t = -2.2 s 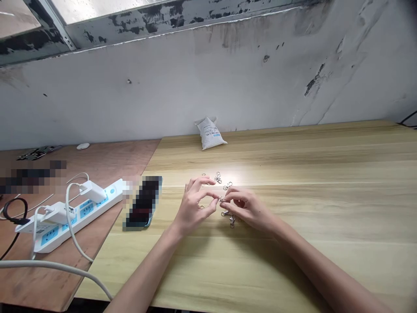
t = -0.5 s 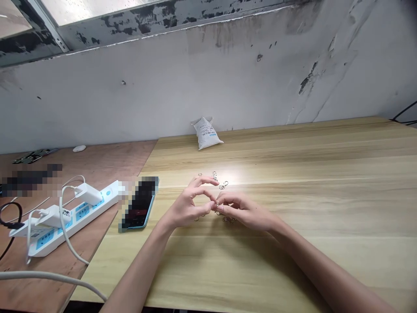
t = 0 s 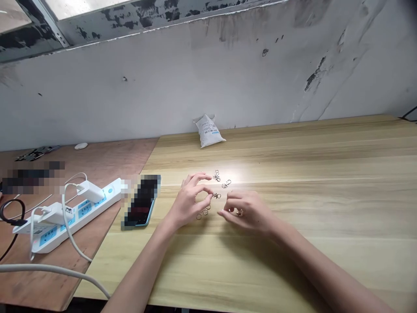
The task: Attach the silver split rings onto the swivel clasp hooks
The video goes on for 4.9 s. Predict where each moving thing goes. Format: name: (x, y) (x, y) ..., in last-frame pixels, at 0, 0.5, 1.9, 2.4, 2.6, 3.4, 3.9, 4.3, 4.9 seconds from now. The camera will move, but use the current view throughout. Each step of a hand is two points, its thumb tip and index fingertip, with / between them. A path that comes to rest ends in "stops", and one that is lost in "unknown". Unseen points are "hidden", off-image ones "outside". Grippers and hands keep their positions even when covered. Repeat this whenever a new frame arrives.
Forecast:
silver split ring: (213, 195) (215, 197) (204, 199) stops
silver swivel clasp hook: hidden hidden (202, 174) (206, 187) (221, 195) (223, 196) (220, 197) (223, 194) (219, 196)
left hand: (211, 195)/(213, 198) (211, 196)/(214, 199) (199, 177)/(203, 174) (209, 183)/(209, 185) (218, 195)/(218, 199) (221, 195)/(218, 202) (219, 194)/(216, 199) (216, 195)/(219, 197) (214, 196)/(214, 201)
right hand: (221, 210)/(228, 216) (227, 198)/(222, 201) (230, 204)/(232, 209) (229, 197)/(222, 192) (224, 199)/(217, 190) (227, 197)/(227, 202) (224, 199)/(219, 200) (225, 191)/(227, 191) (222, 196)/(222, 199)

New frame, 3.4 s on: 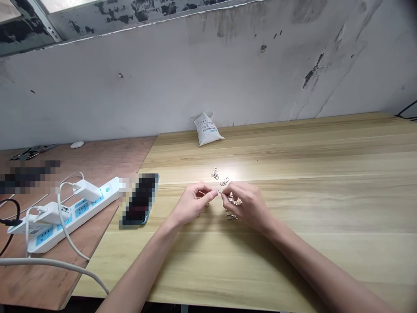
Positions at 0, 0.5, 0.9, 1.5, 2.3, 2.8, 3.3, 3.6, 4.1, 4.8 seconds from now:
silver swivel clasp hook: (222, 194) (218, 194) (221, 192) (217, 193) (231, 195) hidden hidden hidden hidden hidden
silver split ring: (218, 192) (215, 192) (218, 193) (214, 194) (196, 196) hidden hidden hidden hidden hidden
silver swivel clasp hook: (226, 180) (226, 180) (226, 180) (226, 180) (226, 180) (225, 183) (217, 190) stops
silver split ring: (222, 183) (222, 183) (222, 183) (222, 183) (222, 183) (218, 187) (214, 190) (215, 190) (211, 190) (212, 191)
left hand: (219, 192)/(216, 199) (217, 192)/(215, 197) (214, 193)/(217, 194) (213, 194)/(212, 199) (192, 194)/(196, 195) (203, 197)/(211, 195) (217, 192)/(218, 193) (216, 193)/(219, 193) (210, 191)/(213, 191) (209, 193)/(211, 195)
right hand: (225, 194)/(225, 199) (222, 196)/(217, 198) (223, 189)/(225, 189) (220, 194)/(221, 197) (232, 191)/(231, 192) (226, 186)/(225, 187) (216, 190)/(220, 195) (218, 190)/(216, 195) (217, 195)/(207, 191) (220, 194)/(215, 193)

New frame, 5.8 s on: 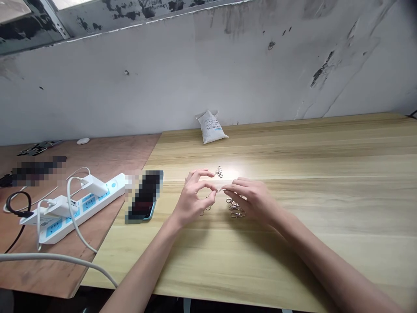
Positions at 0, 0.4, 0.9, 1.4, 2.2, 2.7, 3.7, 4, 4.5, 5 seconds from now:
silver split ring: (217, 190) (207, 194) hidden hidden hidden hidden hidden hidden hidden hidden
silver swivel clasp hook: (220, 174) (220, 174) (221, 172) (227, 188) (228, 191) (227, 190) (223, 191) (223, 187) hidden hidden
silver split ring: hidden hidden hidden hidden (225, 191) (222, 189) (218, 191) (219, 187) (215, 190) (211, 192)
left hand: (214, 192)/(217, 195) (206, 196)/(207, 198) (217, 170)/(216, 173) (225, 190)/(225, 192) (225, 191)/(226, 193) (223, 190)/(225, 191) (218, 189)/(219, 192) (217, 188)/(220, 189) (223, 201)/(224, 201) (209, 192)/(211, 196)
right hand: (228, 191)/(222, 192) (233, 190)/(229, 191) (235, 190)/(233, 193) (227, 190)/(221, 189) (227, 192)/(221, 193) (227, 190)/(223, 195) (227, 198)/(218, 198) (224, 193)/(220, 193) (221, 208)/(215, 211) (227, 193)/(227, 194)

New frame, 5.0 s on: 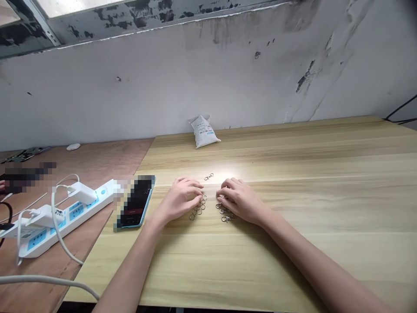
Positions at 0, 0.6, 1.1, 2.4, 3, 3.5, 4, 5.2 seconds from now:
silver swivel clasp hook: (210, 176) (215, 183) (220, 190) (219, 194) (217, 200) (219, 197) (220, 195) (219, 199)
silver split ring: (206, 178) (212, 183) (218, 188) (216, 192) stops
left hand: (201, 197)/(202, 201) (209, 173)/(210, 179) (218, 189)/(218, 191) (216, 193)/(218, 195) (213, 196)/(215, 198) (215, 197)/(217, 198) (215, 196)/(221, 193) (214, 195)/(217, 198)
right hand: (219, 198)/(219, 198) (222, 196)/(221, 197) (218, 192)/(215, 187) (221, 194)/(218, 197) (219, 194)/(215, 201) (220, 192)/(217, 202) (220, 188)/(219, 199) (219, 199)/(216, 203)

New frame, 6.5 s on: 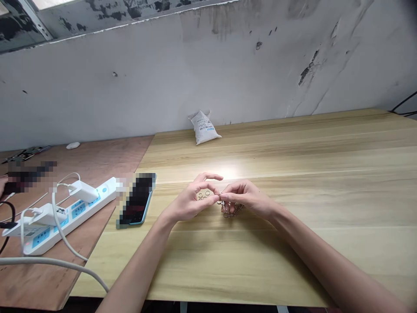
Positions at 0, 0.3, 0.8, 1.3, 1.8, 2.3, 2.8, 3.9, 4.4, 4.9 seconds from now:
silver swivel clasp hook: (221, 197) (220, 196) (219, 195) (212, 185) (220, 189) (220, 189) hidden (228, 182) (225, 186) (225, 186)
silver split ring: (218, 196) (218, 195) (217, 194) (209, 184) (216, 188) (216, 188) hidden (205, 184) stops
left hand: (217, 198)/(219, 200) (217, 197)/(218, 200) (216, 195)/(217, 198) (207, 185)/(208, 187) (215, 188)/(217, 188) (213, 187)/(215, 188) (211, 194)/(215, 195) (203, 185)/(204, 187) (200, 187)/(204, 176) (206, 186)/(205, 187)
right hand: (222, 196)/(220, 204) (224, 193)/(219, 203) (222, 192)/(219, 202) (216, 200)/(218, 207) (218, 193)/(218, 198) (221, 191)/(223, 197) (217, 197)/(211, 201) (230, 183)/(227, 185) (229, 186)/(225, 183) (229, 186)/(227, 187)

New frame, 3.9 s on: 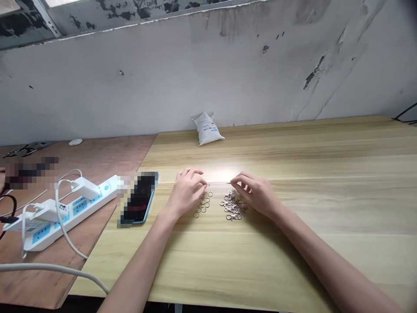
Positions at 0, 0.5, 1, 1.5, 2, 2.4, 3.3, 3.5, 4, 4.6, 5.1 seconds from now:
silver swivel clasp hook: (231, 183) (229, 188) (229, 188) (229, 188) (229, 188) (230, 187) (224, 194) (224, 193) stops
silver split ring: (208, 185) (207, 188) (209, 188) (210, 188) (211, 188) (212, 188) (222, 195) (221, 194) (221, 191) stops
left hand: (206, 185)/(207, 188) (203, 188)/(207, 177) (208, 187)/(208, 187) (207, 184)/(207, 188) (206, 185)/(208, 185) (211, 187)/(212, 188) (221, 196)/(223, 196) (219, 194)/(222, 195) (220, 192)/(223, 193) (218, 192)/(220, 194) (213, 191)/(215, 193)
right hand: (233, 184)/(230, 187) (232, 187)/(228, 185) (232, 188)/(230, 188) (233, 188)/(232, 190) (234, 188)/(232, 190) (233, 186)/(232, 189) (225, 193)/(218, 193) (225, 193)/(217, 193) (225, 191)/(219, 191) (226, 192)/(217, 191) (226, 191)/(225, 193)

